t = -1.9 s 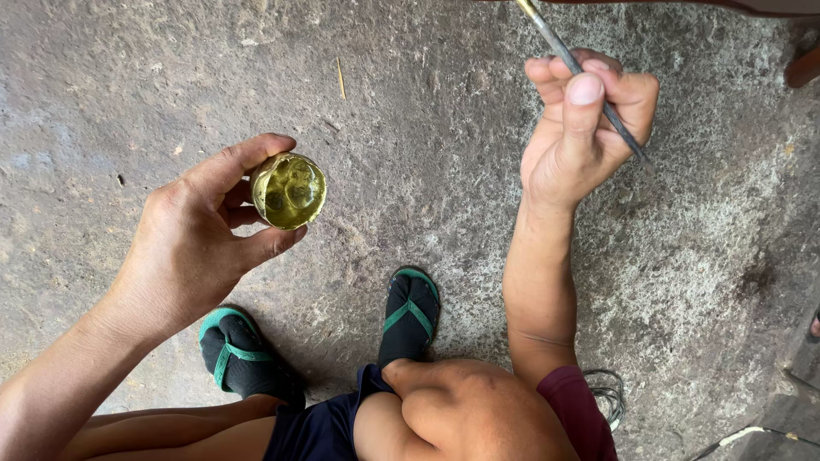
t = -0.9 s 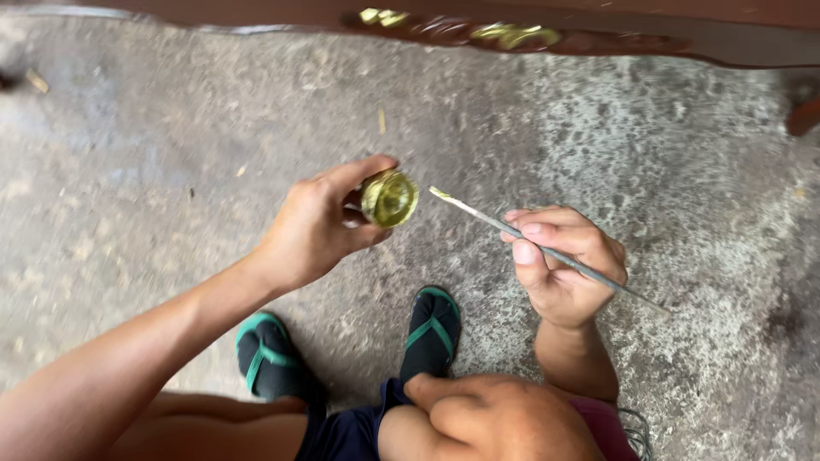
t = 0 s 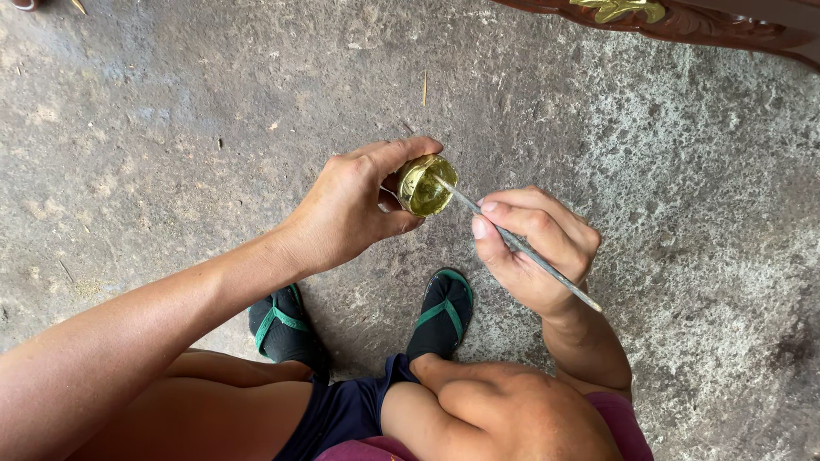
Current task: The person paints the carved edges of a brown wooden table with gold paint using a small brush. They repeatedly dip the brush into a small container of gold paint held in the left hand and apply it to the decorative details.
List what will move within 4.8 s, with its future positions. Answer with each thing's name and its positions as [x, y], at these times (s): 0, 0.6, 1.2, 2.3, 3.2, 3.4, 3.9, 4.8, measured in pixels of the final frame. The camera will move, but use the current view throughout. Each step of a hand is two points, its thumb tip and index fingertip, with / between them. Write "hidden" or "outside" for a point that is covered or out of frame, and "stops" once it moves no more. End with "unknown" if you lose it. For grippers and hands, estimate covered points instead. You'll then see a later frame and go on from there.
thin gray-handled paintbrush: [518, 243] [557, 211] [524, 243] [688, 153] [713, 153] [701, 149] [713, 165] [578, 228]
right hand: [476, 215]/[492, 209] [544, 209]/[550, 212] [477, 217]/[493, 213] [687, 136]/[689, 148] [701, 121]/[703, 135] [689, 123]/[687, 136] [712, 148]/[714, 153] [534, 212]/[547, 211]

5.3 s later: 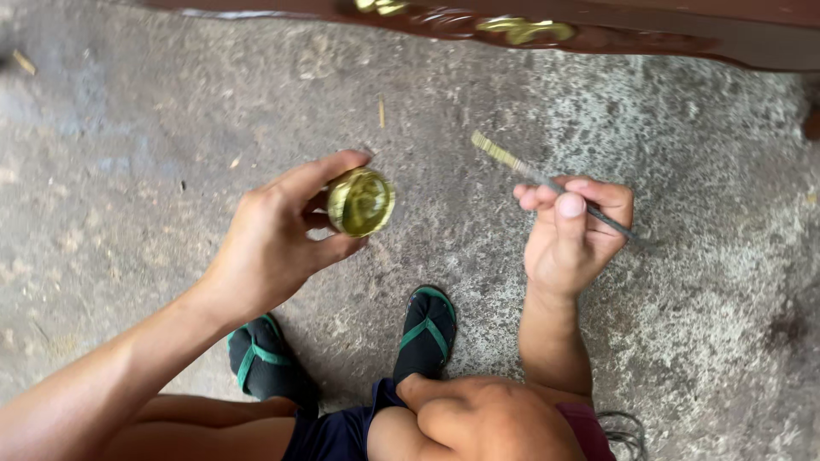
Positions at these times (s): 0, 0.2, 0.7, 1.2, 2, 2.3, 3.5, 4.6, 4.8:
small round container of gold paint: [360, 202] [351, 198] [342, 196] [340, 198] [344, 197] [342, 195] [367, 210] [356, 191] [356, 192]
thin gray-handled paintbrush: [556, 188] [573, 152] [556, 149] [554, 153] [546, 148] [545, 148] [480, 249] [575, 145] [574, 139]
left hand: [364, 238]/[363, 157] [355, 237]/[350, 156] [350, 232]/[340, 153] [348, 233]/[339, 156] [352, 234]/[344, 156] [350, 231]/[341, 154] [359, 240]/[368, 167] [359, 229]/[357, 149] [359, 229]/[358, 153]
right hand: [571, 195]/[574, 188] [576, 171]/[589, 164] [552, 164]/[569, 158] [549, 169]/[564, 161] [538, 167]/[557, 159] [536, 169]/[556, 161] [441, 233]/[458, 227] [571, 164]/[592, 162] [568, 157]/[591, 155]

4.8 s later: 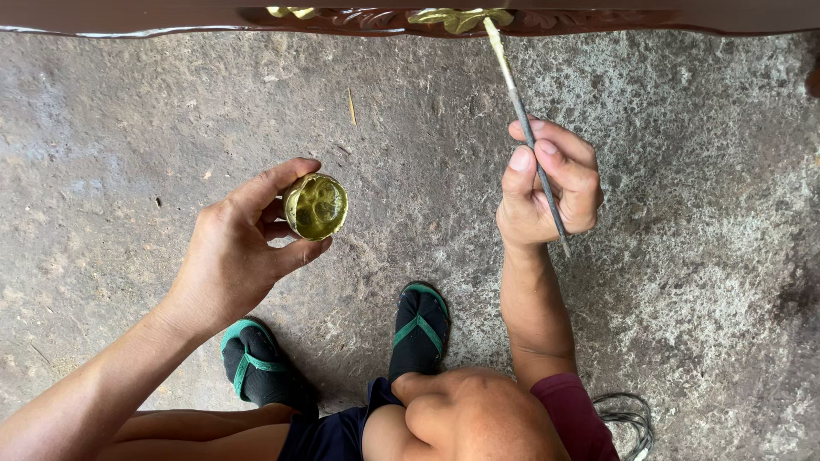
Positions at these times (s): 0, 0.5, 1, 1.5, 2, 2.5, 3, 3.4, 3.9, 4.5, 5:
thin gray-handled paintbrush: [528, 133] [532, 131] [536, 137] [535, 126] [542, 131] [529, 134] [529, 146] [502, 137] [500, 139] [534, 158] [552, 138]
right hand: [525, 152]/[547, 147] [528, 149]/[549, 143] [534, 150]/[555, 146] [533, 144]/[553, 138] [540, 146]/[560, 140] [529, 156]/[551, 150] [527, 164]/[549, 155] [497, 147]/[517, 144] [493, 150]/[513, 147] [527, 173]/[550, 166] [534, 126]/[552, 127]

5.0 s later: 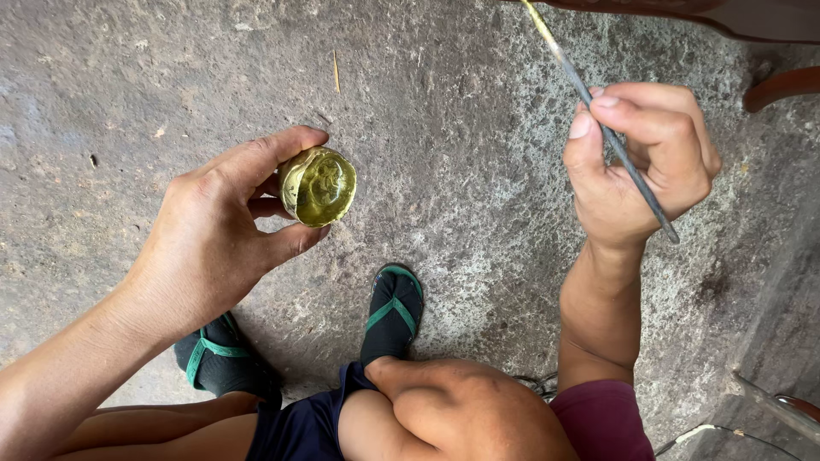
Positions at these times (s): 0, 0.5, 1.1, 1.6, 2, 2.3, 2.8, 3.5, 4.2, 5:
small round container of gold paint: [316, 186] [317, 184] [318, 184] [310, 185] [298, 182] [321, 187] [324, 186] [378, 190] [382, 196] [376, 197]
thin gray-handled paintbrush: [601, 119] [607, 117] [619, 116] [623, 154] [600, 192] [534, 233] [553, 318] [647, 320] [527, 281] [562, 249]
left hand: [320, 231]/[319, 138] [321, 228]/[318, 138] [321, 228]/[320, 134] [314, 228]/[311, 133] [305, 228]/[301, 133] [313, 222]/[335, 139] [327, 243]/[345, 141] [384, 247]/[381, 141] [385, 243]/[389, 137] [378, 240]/[383, 144]
right hand: [580, 104]/[606, 106] [585, 94]/[605, 99] [595, 87]/[615, 91] [613, 158]/[641, 153] [598, 196]/[612, 183] [521, 234]/[540, 223] [514, 312]/[530, 294] [619, 313]/[636, 296] [467, 245]/[488, 238] [491, 230]/[519, 220]

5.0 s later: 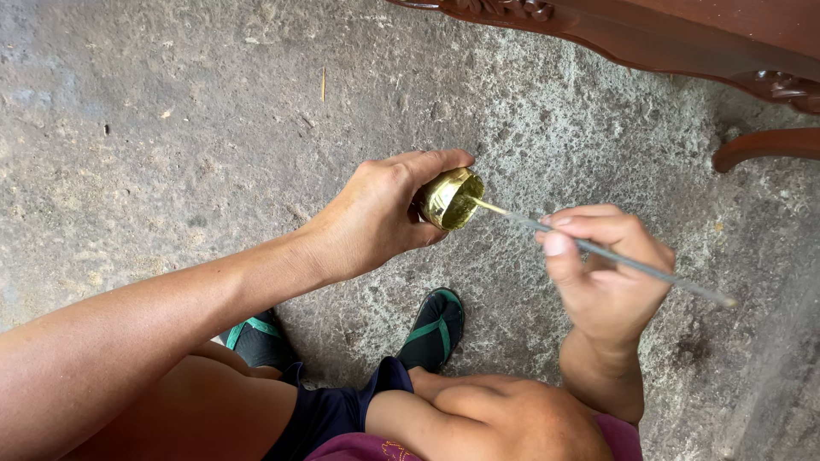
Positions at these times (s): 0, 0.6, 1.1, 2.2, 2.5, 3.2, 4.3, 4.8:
thin gray-handled paintbrush: [601, 251] [614, 242] [627, 209] [594, 153] [592, 152] [602, 156] [583, 149] [608, 159]
right hand: [548, 232]/[569, 228] [589, 238]/[594, 235] [637, 217]/[649, 210] [588, 137]/[600, 140] [584, 137]/[598, 140] [594, 139]/[607, 141] [577, 138]/[585, 139] [595, 150]/[611, 150]

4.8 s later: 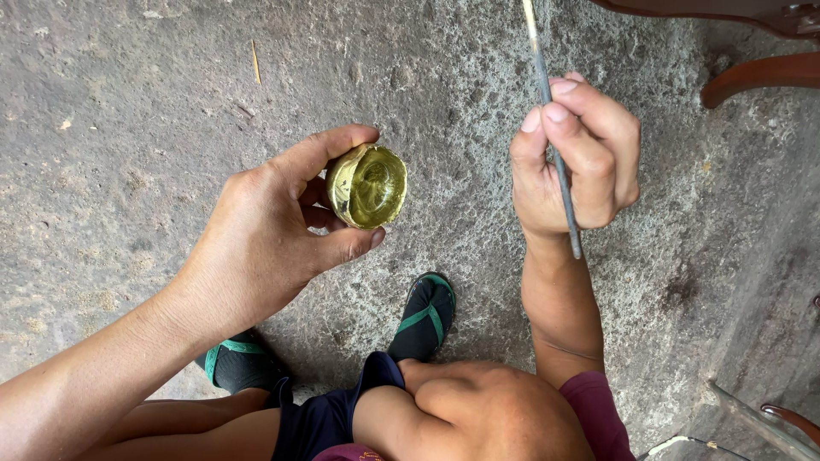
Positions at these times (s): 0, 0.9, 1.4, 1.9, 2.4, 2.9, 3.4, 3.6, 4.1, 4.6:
small round container of gold paint: [366, 186] [368, 167] [378, 92] [355, 184] [363, 162] [363, 155] [347, 140] [382, 145] [377, 171] [389, 185]
thin gray-handled paintbrush: [551, 120] [567, 151] [539, 141] [518, 133] [517, 128] [515, 126] [544, 202] [599, 317] [600, 279] [519, 255]
left hand: [372, 240]/[367, 136] [375, 222]/[364, 112] [406, 149]/[372, 34] [399, 228]/[350, 119] [393, 206]/[354, 110] [392, 202]/[354, 103] [377, 187]/[336, 83] [397, 188]/[371, 87] [380, 214]/[381, 126] [384, 221]/[394, 131]
right hand: [534, 111]/[553, 109] [566, 158]/[596, 150] unknown

